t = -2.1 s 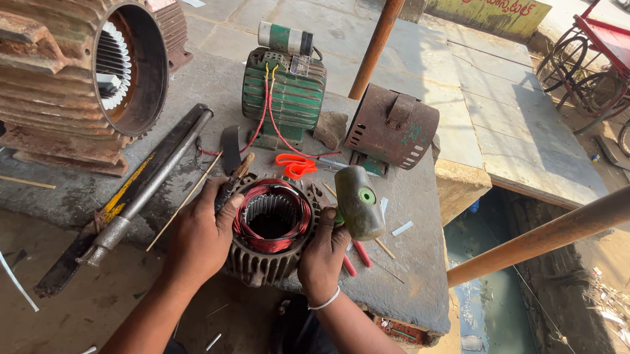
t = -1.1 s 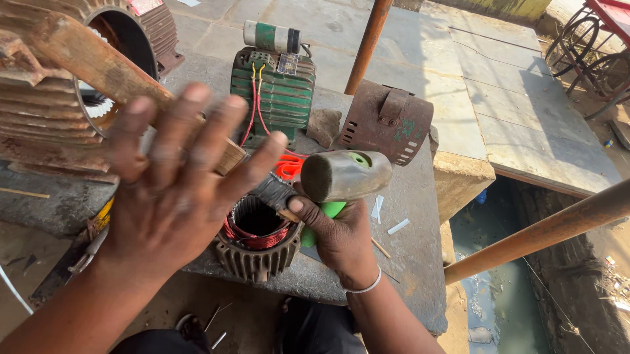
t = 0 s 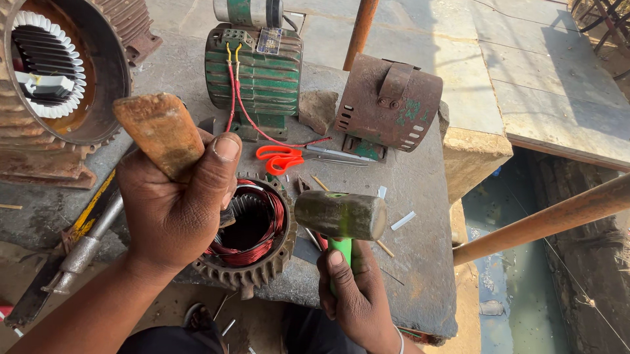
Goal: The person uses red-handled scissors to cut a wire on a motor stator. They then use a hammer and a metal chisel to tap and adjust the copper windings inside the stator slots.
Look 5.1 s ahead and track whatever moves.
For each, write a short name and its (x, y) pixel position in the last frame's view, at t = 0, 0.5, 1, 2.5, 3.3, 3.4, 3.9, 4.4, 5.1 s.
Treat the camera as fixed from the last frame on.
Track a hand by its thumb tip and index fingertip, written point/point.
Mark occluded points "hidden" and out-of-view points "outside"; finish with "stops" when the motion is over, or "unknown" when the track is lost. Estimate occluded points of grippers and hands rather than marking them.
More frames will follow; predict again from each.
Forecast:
mallet with green handle: (340, 234) (349, 226) (354, 209) (357, 178) (371, 166) (293, 193) (314, 188) (271, 208) (271, 210)
wooden chisel with black-taped tip: (187, 167) (187, 161) (170, 163) (161, 168) (153, 164) (156, 162) (149, 156) (143, 169) (136, 179)
left hand: (228, 142)/(226, 175) (228, 136)/(221, 180) (210, 135)/(216, 171) (202, 141)/(202, 178) (197, 143)/(202, 176) (188, 138)/(190, 170) (192, 135)/(192, 165) (198, 143)/(199, 166) (200, 159)/(193, 178)
right hand: (336, 254)/(326, 238) (344, 241)/(334, 230) (350, 225)/(337, 211) (349, 182)/(335, 192) (364, 173)/(349, 177) (277, 216)/(272, 207) (314, 211)/(296, 206) (269, 227)/(256, 224) (270, 235)/(256, 222)

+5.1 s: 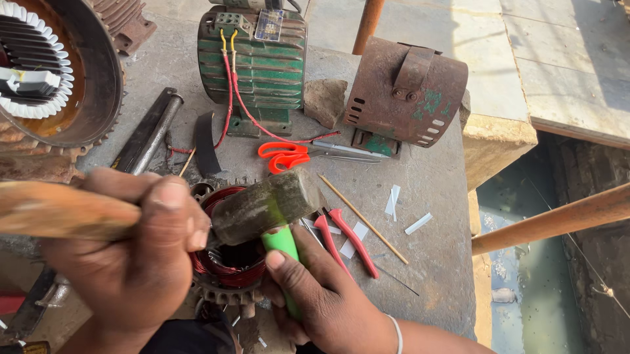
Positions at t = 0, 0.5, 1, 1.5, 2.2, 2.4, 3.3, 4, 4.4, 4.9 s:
mallet with green handle: (276, 228) (385, 214) (348, 160) (391, 195) (370, 232) (269, 235) (368, 168) (374, 249) (382, 246) (317, 212)
wooden chisel with black-taped tip: (108, 218) (50, 183) (162, 245) (104, 188) (132, 189) (91, 185) (97, 270) (172, 201) (162, 200) (91, 230)
small finned stator with copper windings: (241, 243) (241, 243) (240, 243) (201, 289) (201, 289) (201, 289) (238, 249) stops
left hand: (188, 186)/(180, 209) (121, 168)/(109, 161) (181, 245)/(177, 233) (164, 169)/(172, 203) (184, 153)/(171, 192) (155, 147)/(145, 189) (130, 263)/(141, 251) (224, 160)/(215, 195) (212, 162)/(202, 201) (144, 176)/(142, 208)
right hand: (275, 258)/(259, 241) (361, 234)/(360, 219) (322, 178)/(320, 176) (360, 210)/(364, 193) (350, 244)/(333, 229) (268, 254)/(260, 258) (341, 184)/(343, 171) (368, 267)/(355, 238) (383, 259)/(367, 229) (310, 237)/(297, 233)

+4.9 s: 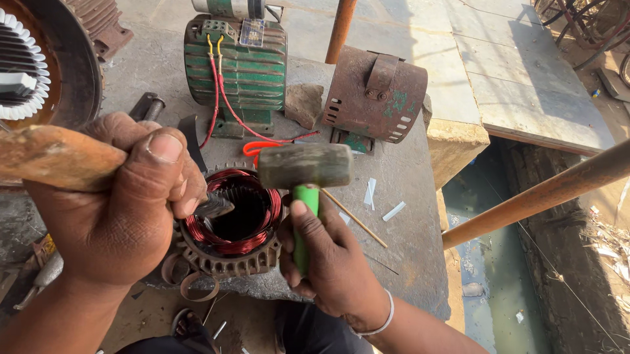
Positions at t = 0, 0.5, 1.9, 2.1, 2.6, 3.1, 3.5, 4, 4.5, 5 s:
mallet with green handle: (306, 188) (395, 174) (344, 188) (338, 196) (329, 203) (316, 137) (364, 193) (359, 216) (358, 194) (314, 185)
wooden chisel with black-taped tip: (123, 175) (156, 197) (151, 203) (146, 208) (145, 182) (159, 268) (78, 231) (170, 154) (155, 154) (144, 151)
left hand: (169, 130)/(164, 161) (212, 161)/(200, 201) (211, 168)/(200, 208) (214, 180)/(205, 213) (174, 176)/(161, 166) (179, 253)/(173, 257) outside/(22, 243) (208, 113)/(197, 146) (191, 110)/(186, 154) (184, 100)/(169, 131)
right hand: (301, 209)/(288, 209) (368, 177)/(346, 179) (336, 201)/(321, 201) (320, 200)/(311, 196) (304, 213)/(300, 209) (297, 155)/(298, 152) (347, 208)/(345, 191) (348, 229)/(341, 213) (354, 209)/(345, 188) (304, 205)/(297, 202)

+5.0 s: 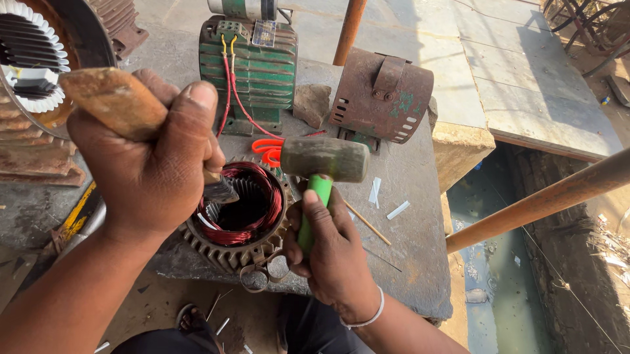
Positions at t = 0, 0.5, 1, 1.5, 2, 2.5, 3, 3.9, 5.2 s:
mallet with green handle: (321, 180) (391, 176) (372, 186) (322, 180) (371, 216) (354, 223) (283, 197) (332, 197) (312, 195)
wooden chisel with black-taped tip: (162, 138) (182, 137) (70, 124) (164, 209) (125, 161) (197, 158) (182, 184) (172, 175) (143, 189)
left hand: (201, 90)/(186, 120) (225, 97)/(213, 138) (138, 81)/(131, 108) (182, 193)/(178, 180) (97, 85)/(102, 137) (238, 117)/(234, 154) (232, 146)/(225, 172) (214, 140)/(210, 178) (184, 160)/(180, 188)
right hand: (311, 199)/(303, 197) (378, 183)/(362, 174) (336, 203)/(341, 192) (299, 196)/(295, 187) (360, 227)/(343, 217) (346, 238)/(332, 237) (289, 205)/(277, 223) (331, 212)/(314, 211) (309, 217)/(294, 217)

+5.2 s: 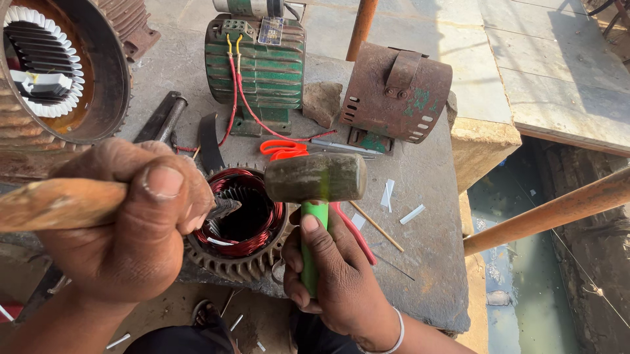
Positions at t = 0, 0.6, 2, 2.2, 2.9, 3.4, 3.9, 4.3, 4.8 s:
mallet with green handle: (315, 201) (337, 206) (370, 193) (302, 200) (347, 190) (363, 173) (382, 219) (397, 214) (321, 197)
wooden chisel with black-taped tip: (123, 205) (167, 173) (162, 175) (97, 192) (164, 229) (14, 313) (172, 170) (152, 174) (106, 180)
left hand: (165, 173)/(165, 201) (210, 132)/(202, 179) (206, 142)/(197, 173) (108, 140)/(119, 179) (186, 212)/(180, 207) outside/(21, 272) (216, 130)/(216, 163) (180, 139)/(181, 171) (143, 144)/(141, 176)
right hand: (311, 223)/(296, 223) (334, 228)/(318, 226) (319, 193)/(309, 200) (299, 218)/(290, 217) (317, 196)/(316, 189) (337, 186)/(331, 171) (373, 231)/(355, 214) (387, 223)/(371, 206) (317, 216)/(300, 209)

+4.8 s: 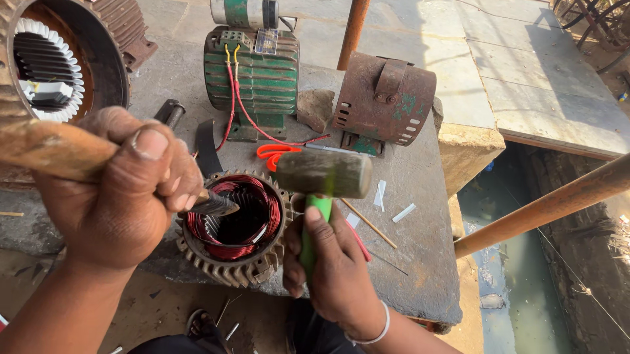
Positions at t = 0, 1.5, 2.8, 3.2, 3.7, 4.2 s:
mallet with green handle: (319, 196) (311, 202) (338, 191) (376, 198) (387, 217) (288, 197)
wooden chisel with black-taped tip: (123, 172) (139, 162) (163, 234) (92, 199) (182, 171) (177, 174)
left hand: (158, 139)/(154, 170) (179, 127)/(170, 160) (188, 224)/(175, 206) outside/(9, 185) (230, 142)/(233, 168) (210, 135)/(201, 180)
right hand: (315, 213)/(299, 208) (311, 214)/(291, 239) (306, 202)/(305, 193) (351, 209)/(349, 188) (366, 227)/(353, 214) (290, 209)/(283, 226)

